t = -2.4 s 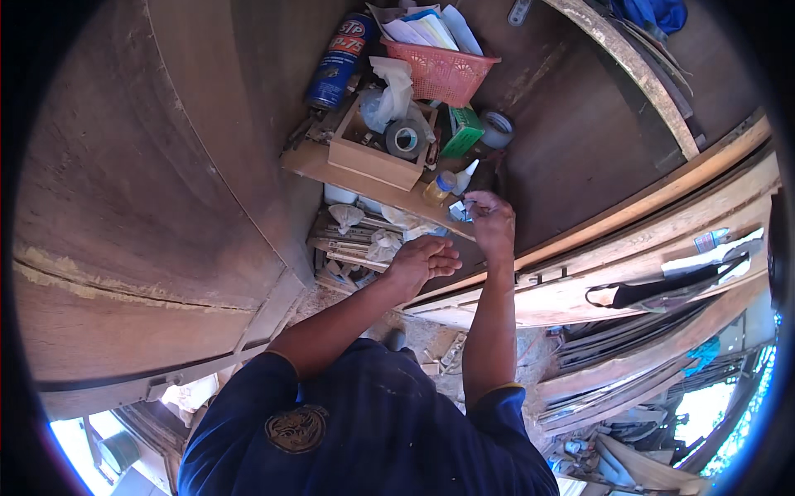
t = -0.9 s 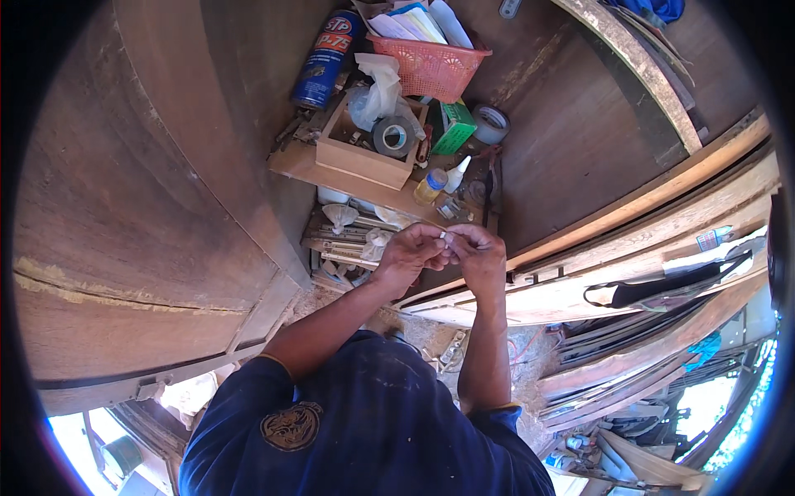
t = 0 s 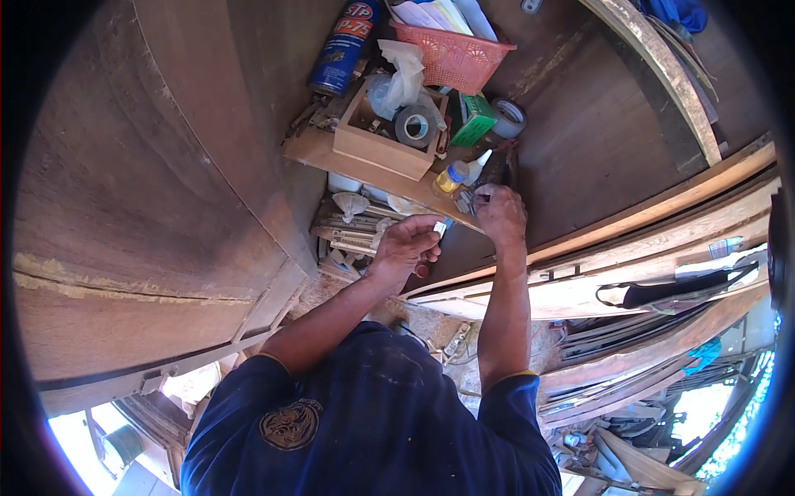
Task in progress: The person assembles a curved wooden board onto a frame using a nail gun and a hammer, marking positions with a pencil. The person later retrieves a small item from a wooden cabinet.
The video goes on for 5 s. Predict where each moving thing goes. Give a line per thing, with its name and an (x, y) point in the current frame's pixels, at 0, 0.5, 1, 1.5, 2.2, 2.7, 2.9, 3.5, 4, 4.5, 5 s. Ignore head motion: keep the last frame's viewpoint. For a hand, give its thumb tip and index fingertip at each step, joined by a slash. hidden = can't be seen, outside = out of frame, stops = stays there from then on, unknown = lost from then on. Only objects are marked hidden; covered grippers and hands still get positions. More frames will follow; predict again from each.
short silver nail strip: (440, 228) (437, 232) (439, 239) (453, 239) (454, 231) (452, 232) (445, 227) (433, 242) (425, 249) (424, 250) (427, 241)
left hand: (438, 238)/(441, 223) (441, 232)/(437, 227) (439, 232)/(438, 234) (453, 230)/(453, 232) (455, 228)/(455, 221) (453, 228)/(451, 222) (446, 225)/(444, 218) (434, 243)/(433, 234) (427, 250)/(429, 240) (425, 251)/(427, 241) (425, 242)/(429, 233)
right hand: (482, 197)/(482, 194) (482, 196)/(483, 191) (479, 195)/(483, 184) (471, 197)/(476, 191) (481, 197)/(478, 190) (484, 198)/(484, 192) (479, 216)/(479, 208) (464, 244)/(469, 235) (471, 208)/(479, 194) (473, 209)/(473, 198) (480, 202)/(479, 196)

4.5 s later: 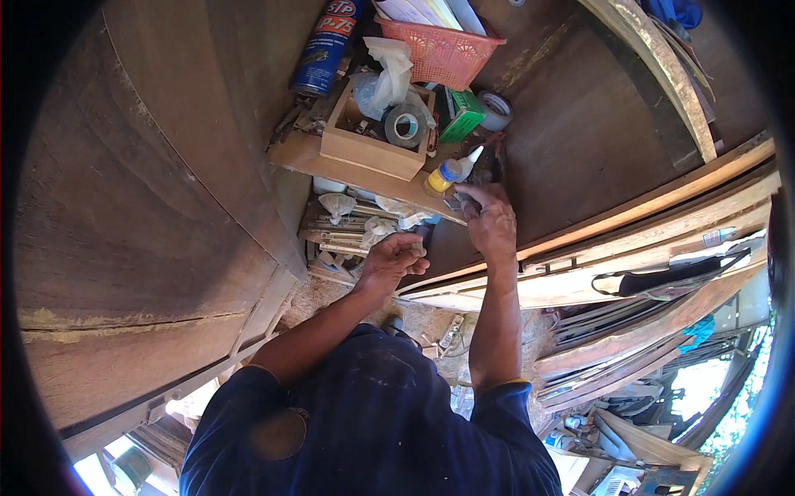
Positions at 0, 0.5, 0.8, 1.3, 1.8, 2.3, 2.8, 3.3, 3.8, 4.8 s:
short silver nail strip: (417, 249) (421, 240) (422, 240) (422, 251) (420, 254) (427, 249) (441, 239) (434, 243) (429, 244) hidden
small silver nail strip piece: hidden hidden hidden (462, 196) (474, 202) (474, 191) (451, 239) (449, 240) (448, 246) (477, 209)
left hand: (419, 250)/(420, 239) (418, 242)/(421, 232) (420, 241)/(425, 230) (420, 249)/(421, 242) (417, 251)/(420, 245) (425, 245)/(429, 240) (434, 237)/(439, 238) (424, 238)/(429, 241) (422, 239)/(424, 245) (417, 249)/(420, 251)
right hand: (465, 205)/(464, 194) (472, 198)/(471, 192) (461, 232)/(459, 226) (436, 254)/(437, 249) (466, 204)/(476, 196) (478, 195)/(481, 195) (456, 236)/(452, 236) (459, 238)/(450, 228) (461, 244)/(459, 235) (480, 209)/(481, 201)

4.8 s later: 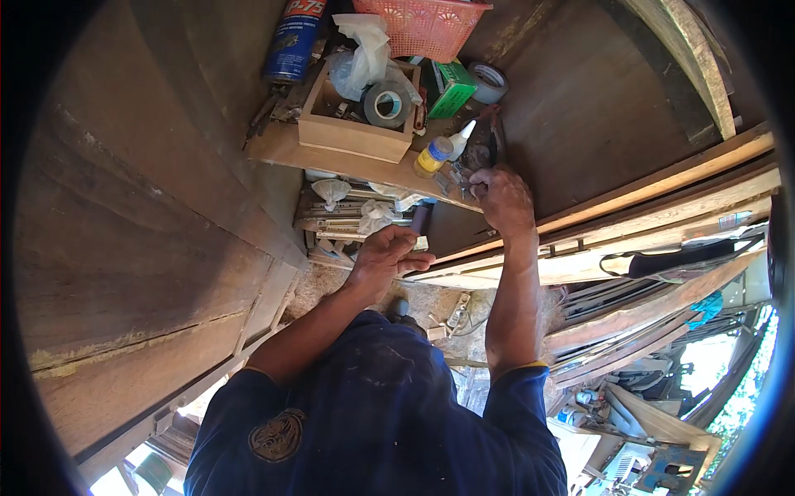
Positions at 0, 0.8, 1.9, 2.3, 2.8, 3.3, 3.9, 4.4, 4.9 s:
silver brad nail strip: hidden (469, 194) (457, 191) (454, 190) (492, 204) hidden hidden hidden hidden
dark brown wooden cabinet door: (143, 316) (143, 316) (143, 316) (143, 316) (143, 316) (139, 298) (114, 245) (220, 252) hidden
light wooden cabinet door with papers: (627, 236) (627, 236) (627, 236) (627, 236) (627, 236) (627, 236) (627, 236) (627, 236) (607, 262)
left hand: (412, 235)/(416, 237) (409, 233)/(416, 229) (405, 237)/(416, 240) (399, 237)/(407, 240) (313, 291)/(311, 309) (225, 365)/(231, 376) (171, 369)/(171, 362) (300, 382)/(299, 382) (528, 332)/(521, 341)
right hand: (477, 188)/(478, 180) (447, 248)/(445, 232) (452, 209)/(460, 187) (456, 201)/(457, 187) (499, 211)/(500, 206) (408, 344)/(407, 346) (463, 390)/(460, 391) (443, 396)/(440, 394) (507, 381)/(505, 376)

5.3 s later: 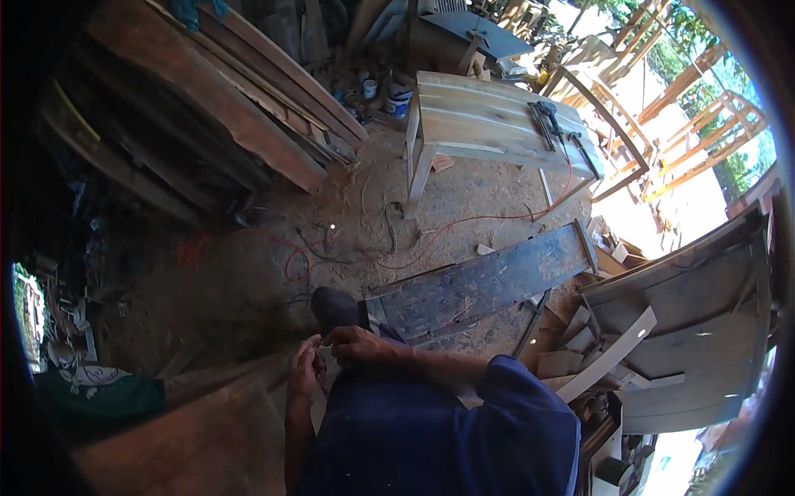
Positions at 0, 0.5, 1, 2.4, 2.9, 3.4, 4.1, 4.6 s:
blue nail gun: (545, 120) (545, 120) (545, 120) (545, 120) (540, 133) (538, 134) (530, 130) (530, 129)
left hand: (312, 348)/(322, 339) (323, 241)/(326, 229) (397, 184)/(404, 187) (511, 157)/(512, 163) (525, 134)/(521, 147) (528, 138)/(529, 148) (518, 144)/(519, 146) (514, 144)/(510, 153)
right hand: (340, 356)/(333, 349) (322, 239)/(320, 225) (396, 181)/(399, 182) (525, 150)/(523, 147) (541, 166)/(538, 164) (564, 153)/(559, 154) (555, 126)/(554, 125) (538, 129)/(536, 130)

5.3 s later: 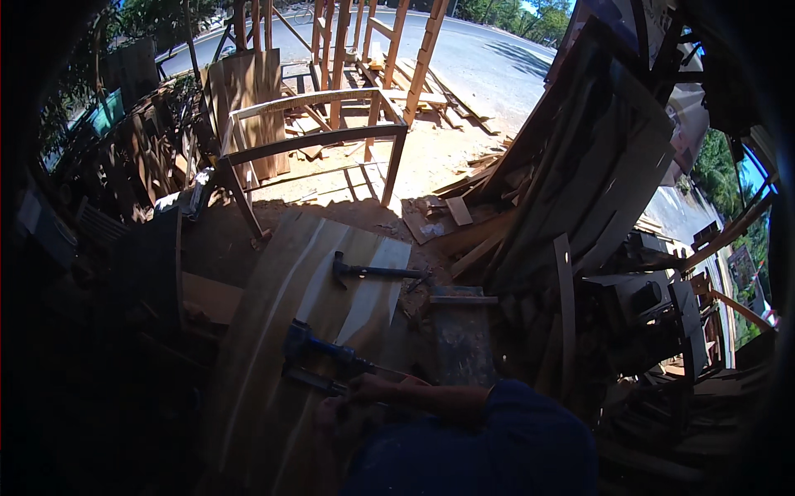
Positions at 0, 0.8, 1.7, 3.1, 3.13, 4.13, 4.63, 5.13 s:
left hand: (341, 397)/(346, 403) (318, 384)/(330, 387) (346, 360)/(331, 356) (323, 377)/(316, 373) (327, 376)/(321, 372) (314, 379)/(322, 374) (310, 378)/(329, 375) (308, 378)/(327, 375)
right hand: (348, 401)/(352, 399) (325, 384)/(324, 382) (316, 367)/(321, 362) (312, 385)/(297, 380) (318, 382)/(303, 378) (321, 372)/(301, 367) (323, 370)/(315, 369) (322, 373)/(320, 374)

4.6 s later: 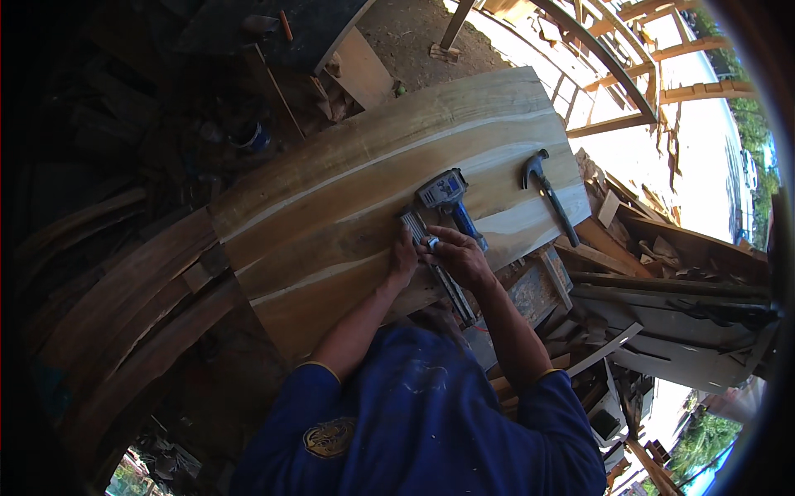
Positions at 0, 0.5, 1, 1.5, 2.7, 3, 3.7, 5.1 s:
left hand: (407, 225)/(425, 237) (406, 224)/(423, 235) (405, 224)/(423, 236) (407, 225)/(426, 231) (419, 234)/(423, 236) (424, 231)/(429, 233) (430, 224)/(436, 225) (426, 244)/(433, 244)
right hand: (441, 243)/(431, 230) (435, 243)/(429, 238) (432, 237)/(433, 240) (427, 228)/(431, 232) (426, 240)/(426, 239) (436, 235)/(436, 232) (435, 215)/(438, 209) (426, 221)/(427, 217)

